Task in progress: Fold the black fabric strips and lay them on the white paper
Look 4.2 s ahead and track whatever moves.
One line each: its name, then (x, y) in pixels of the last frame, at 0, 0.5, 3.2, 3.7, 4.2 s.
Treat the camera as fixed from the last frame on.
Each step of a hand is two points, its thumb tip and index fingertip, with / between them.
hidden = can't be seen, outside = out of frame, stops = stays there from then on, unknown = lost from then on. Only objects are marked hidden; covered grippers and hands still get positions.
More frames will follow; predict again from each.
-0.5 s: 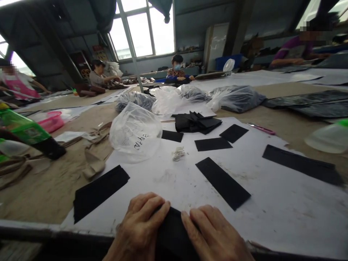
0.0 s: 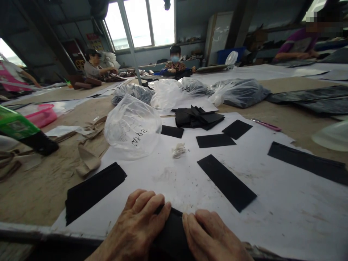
black fabric strip: (173, 233) (174, 247) (164, 212) (160, 208) (151, 200)
left hand: (159, 224)/(173, 206) (168, 236)/(182, 211) unknown

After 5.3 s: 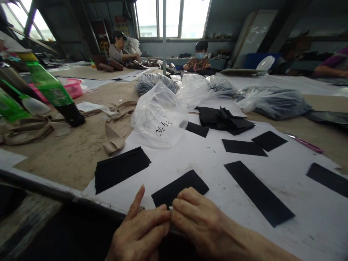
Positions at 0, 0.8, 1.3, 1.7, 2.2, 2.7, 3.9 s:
black fabric strip: (179, 189) (176, 192) (173, 192) (173, 192) (169, 190) (167, 191) (168, 196)
crumpled white cloth: (171, 210) (178, 220) (177, 220) (176, 220) (169, 216) (167, 217) (189, 191)
left hand: (159, 228)/(174, 224) (155, 228)/(173, 223) (151, 229)/(171, 221) (148, 228)/(169, 221) (147, 229)/(168, 220) (150, 231)/(167, 220) (151, 229)/(167, 221)
right hand: (183, 220)/(179, 235) (186, 217)/(186, 232) (184, 215)/(181, 231) (183, 218)/(181, 238) (176, 204)/(172, 215) (176, 207)/(177, 220) (192, 190)/(195, 204)

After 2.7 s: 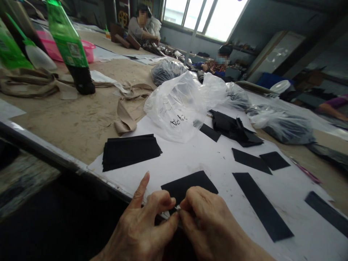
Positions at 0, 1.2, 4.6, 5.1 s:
black fabric strip: (186, 187) (187, 192) (139, 149) (142, 146)
crumpled white cloth: (177, 212) (205, 191) hidden (199, 174)
left hand: (168, 224)/(184, 216) (169, 223)/(183, 217) (115, 143)/(127, 141) (135, 159)/(135, 139)
right hand: (192, 205)/(192, 217) (212, 192)/(213, 206) unknown

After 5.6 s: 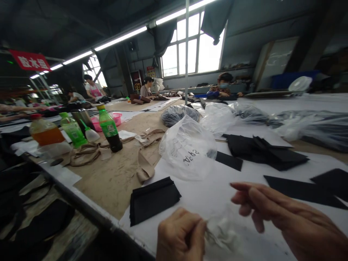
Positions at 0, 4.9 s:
crumpled white cloth: (223, 236) outside
left hand: (202, 222)/(208, 238) (205, 172)/(202, 166)
right hand: (249, 198)/(230, 194) (345, 217)/(331, 208)

